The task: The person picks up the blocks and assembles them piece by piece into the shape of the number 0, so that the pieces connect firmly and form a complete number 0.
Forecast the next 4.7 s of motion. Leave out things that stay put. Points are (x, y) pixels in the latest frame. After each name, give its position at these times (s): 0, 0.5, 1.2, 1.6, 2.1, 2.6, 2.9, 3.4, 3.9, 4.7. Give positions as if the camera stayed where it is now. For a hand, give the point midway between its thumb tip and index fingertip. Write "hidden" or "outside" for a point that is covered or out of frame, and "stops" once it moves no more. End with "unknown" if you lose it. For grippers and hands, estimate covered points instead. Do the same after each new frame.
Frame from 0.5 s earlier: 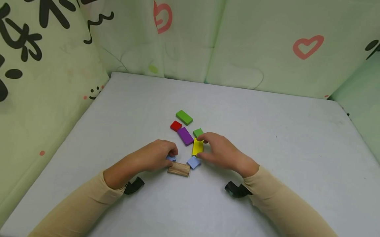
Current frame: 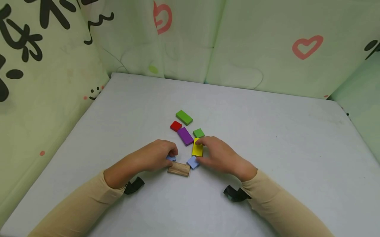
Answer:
purple rectangular block: (185, 136) (185, 136) (185, 136) (185, 136) (185, 136) (184, 136) (184, 137) (183, 137) (177, 138) (171, 139)
left hand: (180, 160) (180, 160) (181, 149) (187, 135) (191, 134) (191, 135) (190, 134) (190, 134) (184, 136) (178, 137)

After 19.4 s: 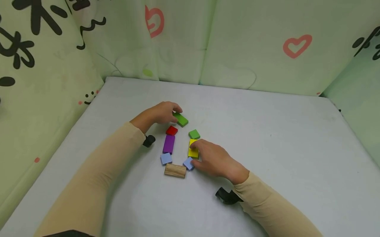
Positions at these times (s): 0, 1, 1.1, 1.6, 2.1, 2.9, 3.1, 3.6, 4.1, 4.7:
long green rectangular block: (180, 119) (181, 121) (181, 121) (182, 122) (183, 123) (185, 125) stops
left hand: (185, 117) (187, 120) (187, 120) (188, 122) (189, 123) stops

